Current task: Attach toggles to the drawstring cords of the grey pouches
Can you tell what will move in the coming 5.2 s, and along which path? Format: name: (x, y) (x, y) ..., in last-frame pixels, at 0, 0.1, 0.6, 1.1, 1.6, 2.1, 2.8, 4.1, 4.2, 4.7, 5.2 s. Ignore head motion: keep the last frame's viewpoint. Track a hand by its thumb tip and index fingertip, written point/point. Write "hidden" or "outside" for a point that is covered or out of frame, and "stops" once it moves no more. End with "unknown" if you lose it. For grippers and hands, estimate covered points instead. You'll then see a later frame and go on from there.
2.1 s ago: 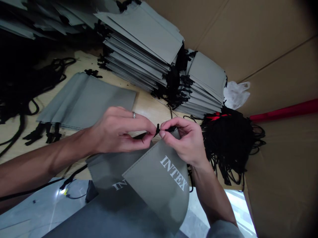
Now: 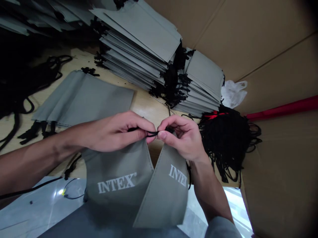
grey INTEX drawstring pouch: (117, 177) (115, 175) (115, 166) (117, 165) (115, 165) (117, 176) (118, 167) (117, 172) (116, 173) (110, 167) (105, 168)
grey INTEX drawstring pouch: (166, 188) (171, 184) (163, 167) (165, 168) (163, 168) (161, 180) (164, 171) (161, 173) (162, 173) (150, 158) (148, 168)
left hand: (147, 133)/(143, 144) (147, 133)/(145, 145) (154, 135)/(150, 139) (154, 133)/(148, 138) (152, 130)/(141, 138) (153, 140)/(138, 147) (151, 131)/(137, 139) (152, 132)/(133, 140) (153, 132)/(134, 138) (156, 123)/(158, 121) (155, 124)/(155, 128)
right hand: (156, 138)/(159, 132) (156, 140)/(157, 125) (160, 134)/(160, 126) (157, 133)/(158, 128) (153, 139)/(154, 126) (153, 143)/(157, 135) (159, 135)/(159, 135) (159, 135)/(166, 147) (160, 134)/(166, 146) (172, 125)/(161, 118) (165, 131)/(170, 133)

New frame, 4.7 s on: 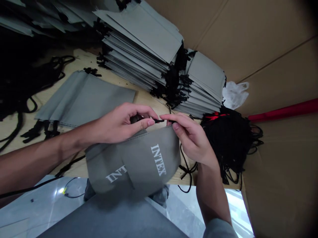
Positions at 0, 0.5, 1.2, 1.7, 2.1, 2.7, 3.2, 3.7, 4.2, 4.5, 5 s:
grey INTEX drawstring pouch: (110, 167) (106, 167) (105, 168) (105, 167) (105, 167) (104, 167) (113, 161) (121, 162) (142, 156) (150, 158) (171, 162)
grey INTEX drawstring pouch: (151, 159) (148, 168) (148, 169) (147, 169) (147, 169) (146, 169) (156, 170) (172, 167) (174, 165) (179, 162) (199, 171)
left hand: (156, 123)/(159, 121) (156, 124)/(156, 128) (156, 125)/(156, 130) (158, 127)/(157, 131) (158, 126)/(156, 131) (158, 126)/(154, 131) (157, 126)/(156, 132) (157, 123)/(155, 129) (150, 119)/(164, 108) (142, 128)/(170, 125) (146, 137)/(177, 146)
right hand: (173, 125)/(162, 118) (166, 132)/(171, 133) (164, 131)/(172, 134) (164, 131)/(172, 135) (164, 131)/(172, 134) (165, 130)/(173, 134) (164, 133)/(168, 134) (165, 138)/(169, 123) (167, 132)/(166, 134) (173, 126)/(173, 129) (184, 119)/(182, 123)

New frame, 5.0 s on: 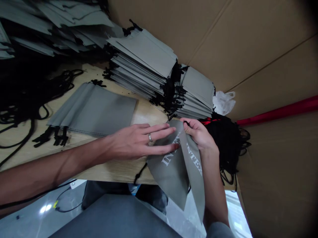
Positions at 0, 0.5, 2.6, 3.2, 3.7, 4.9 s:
grey INTEX drawstring pouch: (170, 162) (159, 160) hidden (129, 184) (135, 174) (129, 170)
grey INTEX drawstring pouch: (195, 169) (190, 169) (161, 166) (159, 170) (161, 163) (164, 161)
left hand: (147, 140)/(175, 147) (140, 144)/(176, 136) unknown
right hand: (180, 124)/(178, 127) (175, 127)/(176, 133) (157, 137)/(155, 133) (156, 135)/(157, 132) (162, 130)/(162, 127) (160, 131)/(162, 120)

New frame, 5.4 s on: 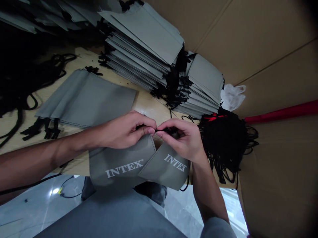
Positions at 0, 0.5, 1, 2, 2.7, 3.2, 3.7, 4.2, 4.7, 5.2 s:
grey INTEX drawstring pouch: (120, 165) (120, 162) (119, 161) (113, 161) (118, 160) (114, 169) (109, 173) (110, 170) (112, 170) (116, 166)
grey INTEX drawstring pouch: (168, 165) (171, 165) (171, 164) (166, 161) (161, 161) (155, 160) (154, 160) (154, 161) (154, 161) (158, 162)
left hand: (155, 131)/(147, 140) (154, 129)/(144, 136) (155, 130)/(142, 137) (156, 129)/(152, 132) (158, 122)/(158, 120) (159, 119)/(158, 118) (160, 120)/(158, 120) (160, 120)/(158, 120) (159, 120)/(157, 119) (160, 129)/(155, 125)
right hand: (157, 134)/(157, 130) (163, 132)/(162, 126) (165, 130)/(164, 129) (170, 130)/(162, 126) (161, 130)/(168, 124) (159, 129)/(167, 132) (159, 128)/(168, 130) (159, 128)/(168, 130) (158, 129)/(168, 129) (156, 131)/(157, 126)

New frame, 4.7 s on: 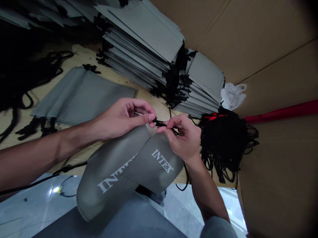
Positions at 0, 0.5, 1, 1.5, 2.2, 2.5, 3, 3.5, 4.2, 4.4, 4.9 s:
grey INTEX drawstring pouch: (109, 171) (114, 167) (117, 167) (111, 169) (116, 165) (113, 166) stops
grey INTEX drawstring pouch: (153, 161) (157, 163) (161, 171) (160, 171) (159, 159) (154, 160) stops
left hand: (158, 120)/(156, 118) (159, 129)/(155, 124) (157, 136)/(150, 142) (158, 124)/(153, 129) (158, 122)/(158, 117) (158, 122)/(161, 117) (160, 123)/(158, 118) (160, 124)/(158, 119) (159, 124)/(157, 120) stops
right hand: (158, 128)/(168, 129) (155, 131)/(156, 125) (156, 137)/(159, 132) (168, 125)/(165, 120) (162, 127)/(164, 127) (158, 128)/(167, 128) stops

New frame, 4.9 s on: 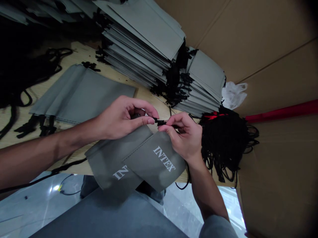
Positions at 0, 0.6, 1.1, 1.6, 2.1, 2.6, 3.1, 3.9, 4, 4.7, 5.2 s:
grey INTEX drawstring pouch: (112, 164) (114, 164) (112, 165) (112, 171) (113, 173) (114, 169) (118, 171) (122, 167) (121, 167) (119, 181) (124, 187)
grey INTEX drawstring pouch: (155, 160) (157, 160) (156, 165) (156, 175) (157, 186) (163, 169) (164, 175) (163, 191) (165, 195) (160, 202) (177, 202)
left hand: (157, 121)/(158, 119) (158, 127)/(157, 123) (147, 128)/(150, 131) (148, 135)/(138, 139) (147, 135)/(136, 137) (146, 131)/(138, 138) (149, 133)/(137, 138) (149, 131)/(144, 142) (152, 133)/(147, 140) (150, 134)/(137, 145) (151, 134)/(143, 152)
right hand: (159, 127)/(168, 126) (155, 130)/(155, 125) (153, 135)/(154, 132) (151, 140)/(156, 134) (153, 138)/(158, 133) (152, 138)/(148, 134) (151, 140)/(157, 147) (154, 132)/(160, 144) (152, 134)/(156, 147) (156, 136)/(158, 148) (156, 135)/(160, 147)

